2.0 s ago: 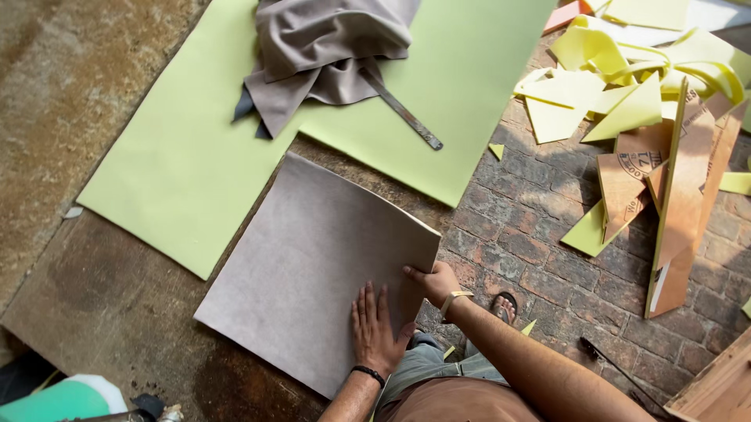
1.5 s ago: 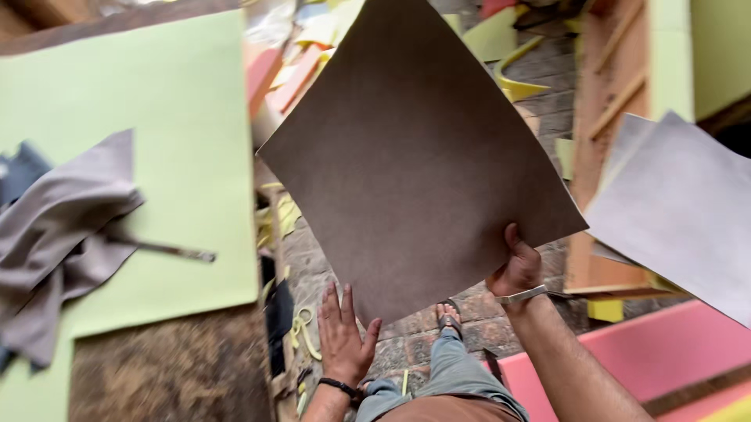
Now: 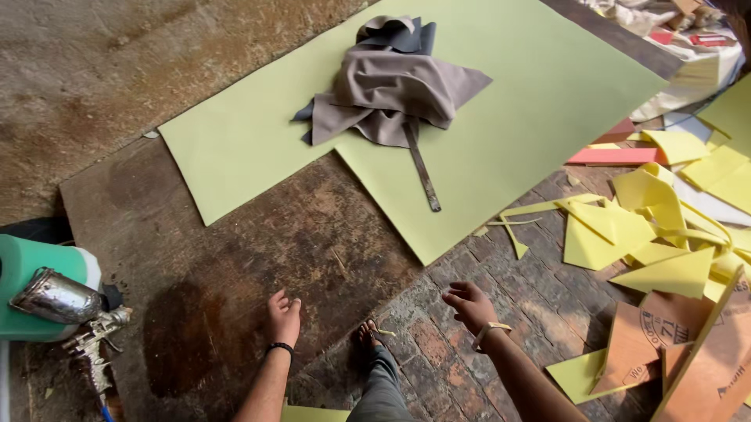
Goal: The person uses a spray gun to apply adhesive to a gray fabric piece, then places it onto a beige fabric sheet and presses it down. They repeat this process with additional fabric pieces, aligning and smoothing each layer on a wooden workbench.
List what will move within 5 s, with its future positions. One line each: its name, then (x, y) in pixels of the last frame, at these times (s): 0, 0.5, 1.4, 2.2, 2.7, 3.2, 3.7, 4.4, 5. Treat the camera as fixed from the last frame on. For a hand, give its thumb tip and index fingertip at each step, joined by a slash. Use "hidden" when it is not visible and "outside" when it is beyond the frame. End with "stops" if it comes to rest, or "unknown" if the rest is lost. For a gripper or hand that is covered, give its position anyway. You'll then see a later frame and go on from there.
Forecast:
large yellow-green foam sheet: (469, 123) (384, 119) (405, 112) (281, 88) stops
pile of beige and gray fabric: (387, 88) (387, 88) (387, 88) (387, 88) (388, 40) (380, 84) stops
square beige-gray fabric piece: (405, 84) (405, 84) (405, 84) (420, 104) (376, 26) (295, 23) (254, 143) (210, 111) (243, 165)
left hand: (298, 301)/(283, 294) (230, 213)/(204, 211) (223, 292)/(221, 296) (281, 332)/(279, 327) (247, 327)/(250, 323) (252, 246)/(256, 245) (242, 224)/(258, 224) (158, 200)/(154, 200) (202, 251)/(208, 253)
right hand: (448, 296)/(455, 287) (453, 238)/(461, 248) (531, 246)/(559, 245) (405, 114)/(406, 142) (372, 33)/(376, 45) outside (300, 216)/(298, 219) (304, 90)/(301, 87) (348, 136)/(349, 146)

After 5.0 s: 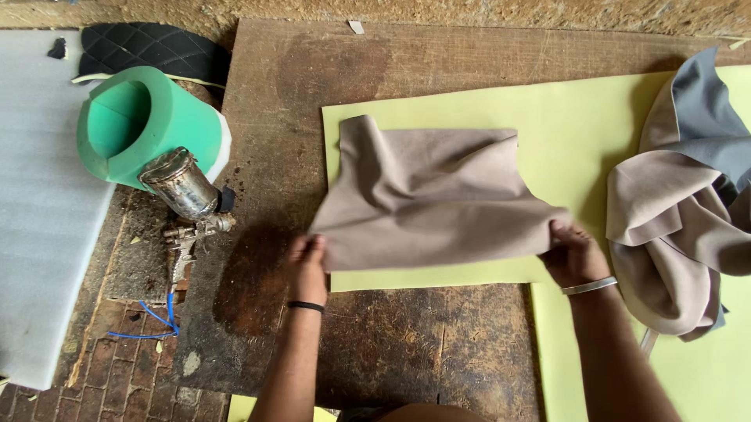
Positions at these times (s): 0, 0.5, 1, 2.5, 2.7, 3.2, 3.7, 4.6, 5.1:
square beige-gray fabric piece: (428, 199) (425, 209) (442, 179) (396, 193) (377, 200) (414, 161) (436, 141) (453, 144) (422, 202)
left hand: (321, 239)/(324, 243) (338, 267)/(330, 270) (268, 190)/(286, 179) (401, 239)/(404, 241) (406, 249)/(412, 245) (385, 166)/(389, 168) (400, 150)/(399, 154) (280, 159)/(284, 158) (331, 250)/(332, 251)
right hand: (568, 224)/(556, 232) (526, 262)/(532, 260) (655, 267)/(625, 283) (474, 241)/(445, 250) (426, 251)/(412, 256) (479, 160)/(479, 148) (465, 165)/(448, 162) (638, 161)/(636, 162) (527, 255)/(531, 239)

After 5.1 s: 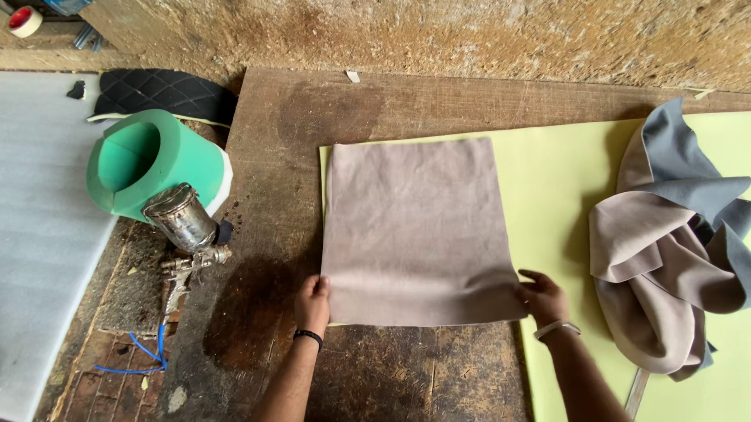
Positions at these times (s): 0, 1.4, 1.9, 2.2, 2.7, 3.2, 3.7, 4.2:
square beige-gray fabric piece: (417, 234) (420, 231) (420, 231) (422, 217) (415, 215) (416, 207) (424, 217) (421, 212)
left hand: (327, 279)/(328, 280) (328, 284)/(318, 283) (387, 285)/(382, 282) (380, 279)/(372, 277) (380, 270)/(370, 246) (393, 206)/(386, 176) (378, 162)/(358, 137) (374, 164)/(357, 137)
right hand: (519, 288)/(522, 273) (516, 288)/(524, 279) (394, 192)/(389, 179) (347, 166)/(343, 150) (329, 141)/(331, 131) (334, 147)/(335, 125) (452, 134)/(461, 129) (380, 224)/(377, 192)

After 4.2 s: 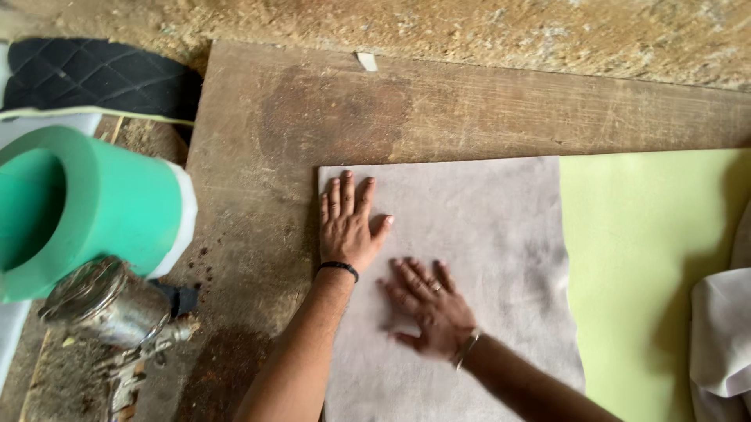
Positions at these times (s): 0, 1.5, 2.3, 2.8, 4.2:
long flat metal blade: hidden outside outside (644, 286) (594, 380)
left hand: (389, 218)/(366, 176) (560, 316)/(595, 303) (620, 401)/(623, 348) (551, 264)/(541, 220) (564, 308)/(568, 262)
right hand: (398, 313)/(394, 260) outside outside (626, 359)/(641, 333) outside

